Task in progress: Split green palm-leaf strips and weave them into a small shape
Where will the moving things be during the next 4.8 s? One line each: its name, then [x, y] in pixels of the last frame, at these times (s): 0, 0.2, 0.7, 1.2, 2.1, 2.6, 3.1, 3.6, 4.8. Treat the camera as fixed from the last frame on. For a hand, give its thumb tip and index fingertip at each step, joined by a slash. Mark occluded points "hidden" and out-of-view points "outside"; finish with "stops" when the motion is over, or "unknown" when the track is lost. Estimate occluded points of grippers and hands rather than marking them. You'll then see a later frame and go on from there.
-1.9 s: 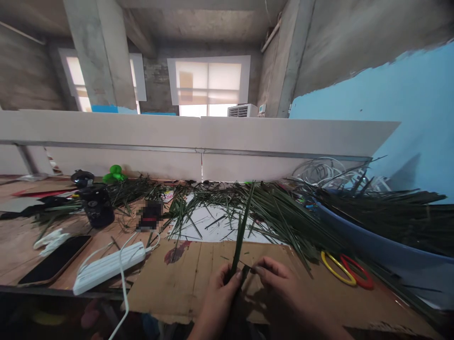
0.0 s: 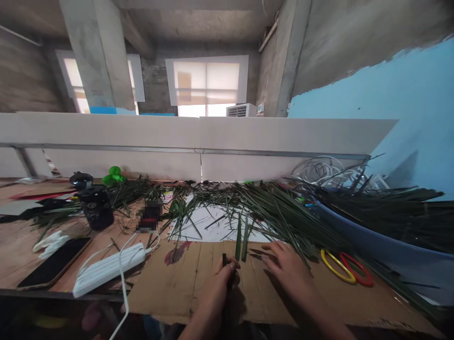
pink thread snips: [267, 249] [279, 256] stops
split green palm-leaf strips: [234, 264] [235, 263] [247, 263] [252, 261] [249, 255] [250, 258] [247, 262] [249, 260] [245, 260]
right hand: [260, 255]/[259, 253] [247, 260]/[251, 273] [258, 249]/[259, 260] [254, 255]/[253, 259] [247, 263]/[246, 262] [246, 266]/[246, 267] [247, 265]/[247, 266] [248, 263]/[246, 265] [250, 262]/[252, 269]

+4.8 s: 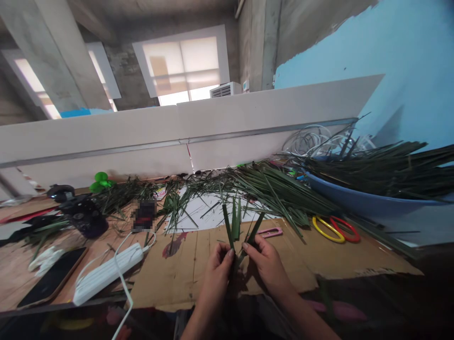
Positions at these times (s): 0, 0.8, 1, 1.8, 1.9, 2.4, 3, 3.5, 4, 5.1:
left hand: [237, 249]/[233, 255] [240, 251]/[236, 257] [240, 250]/[236, 256] [243, 256]/[240, 257] [243, 257]/[239, 261] [242, 251]/[240, 253] [245, 246]/[240, 255] [240, 246]/[236, 253] [237, 245]/[233, 252] [226, 242]/[226, 249]
right hand: [242, 243]/[246, 248] [240, 246]/[239, 250] [240, 246]/[238, 248] [242, 243]/[241, 245] [243, 242]/[243, 247] [241, 247]/[239, 249] [242, 245]/[239, 250] [240, 247]/[237, 247] [244, 243]/[241, 247] [237, 250]/[233, 247]

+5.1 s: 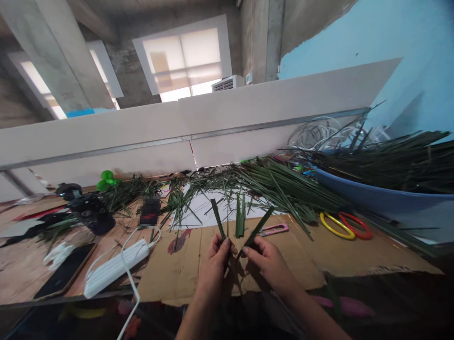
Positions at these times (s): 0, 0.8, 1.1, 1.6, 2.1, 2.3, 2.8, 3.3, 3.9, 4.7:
split green palm-leaf strips: [236, 241] [230, 237] [233, 234] [242, 231] [246, 230] [246, 230] [250, 229] [248, 230] [247, 232] [242, 235]
left hand: [230, 239]/[230, 245] [230, 236]/[230, 241] [233, 239]/[237, 240] [249, 249]/[245, 250] [248, 248]/[244, 253] [247, 247]/[243, 253] [249, 249]/[246, 250] [242, 245]/[240, 251] [247, 246]/[242, 251] [239, 242]/[235, 250]
right hand: [241, 246]/[237, 244] [237, 252]/[237, 257] [241, 246]/[243, 252] [245, 242]/[247, 245] [246, 243]/[246, 245] [246, 243]/[245, 245] [247, 241]/[247, 244] [246, 239]/[243, 238] stops

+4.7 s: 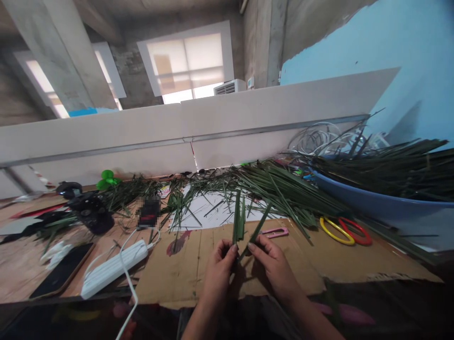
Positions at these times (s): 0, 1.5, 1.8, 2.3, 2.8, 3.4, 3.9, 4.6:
split green palm-leaf strips: [243, 238] [244, 237] [246, 237] [222, 238] [226, 236] [238, 234] stops
left hand: [240, 244]/[235, 253] [242, 245]/[236, 254] [247, 249]/[239, 259] [229, 240]/[224, 249] [232, 241]/[231, 245] [239, 245]/[244, 247] [243, 249]/[246, 244] [230, 242]/[235, 241]
right hand: [247, 244]/[244, 245] [245, 248]/[245, 240] [244, 245]/[248, 248] [256, 238]/[260, 237] [253, 234]/[254, 235] [240, 241]/[243, 242] [239, 244]/[242, 244] [248, 246]/[248, 250]

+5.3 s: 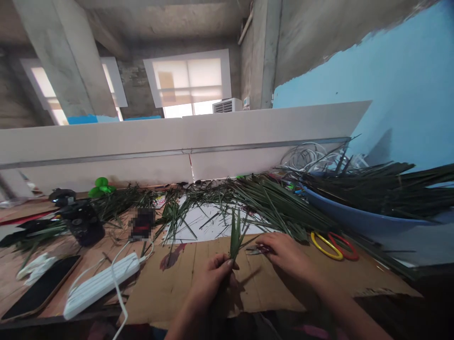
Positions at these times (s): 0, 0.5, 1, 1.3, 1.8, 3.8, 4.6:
pink thread snips: [261, 249] [260, 250] [258, 247] [257, 245] [253, 245] [265, 240] [265, 241]
split green palm-leaf strips: [236, 251] [232, 247] [233, 244] [234, 244] [240, 247] [186, 219] [227, 218]
left hand: [237, 258]/[236, 269] [232, 251]/[233, 261] [231, 252]/[235, 257] [234, 254]/[235, 257] [239, 259]/[238, 260] [189, 223]/[191, 219] [224, 224]/[222, 226]
right hand: [267, 247]/[257, 245] [268, 250]/[264, 255] unknown

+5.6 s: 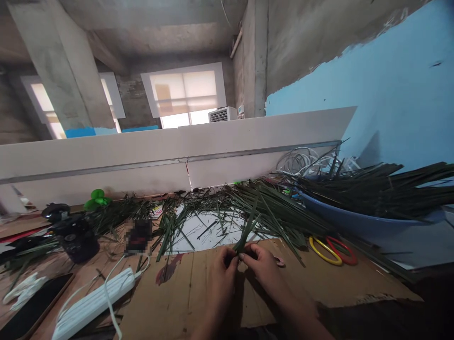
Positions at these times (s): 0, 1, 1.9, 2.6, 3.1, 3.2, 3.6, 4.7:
split green palm-leaf strips: [240, 245] [251, 252] [223, 254] [239, 248] [222, 249] [178, 236] [163, 231] hidden
tapered green palm-leaf piece: [248, 230] [248, 230] [248, 230] [248, 230] [248, 230] [248, 230] [231, 248] [230, 241]
left hand: [238, 256]/[239, 259] [244, 273]/[240, 280] [224, 259]/[221, 265] [238, 261]/[240, 265] [213, 255]/[214, 267] [181, 241]/[185, 248] [161, 237]/[163, 237] [239, 260]/[240, 270]
right hand: [241, 254]/[239, 254] [261, 221]/[261, 223] [248, 248]/[250, 252] [236, 255]/[241, 255] [252, 224]/[256, 223] [254, 224]/[251, 220] [248, 240]/[241, 243] [238, 257]/[237, 257]

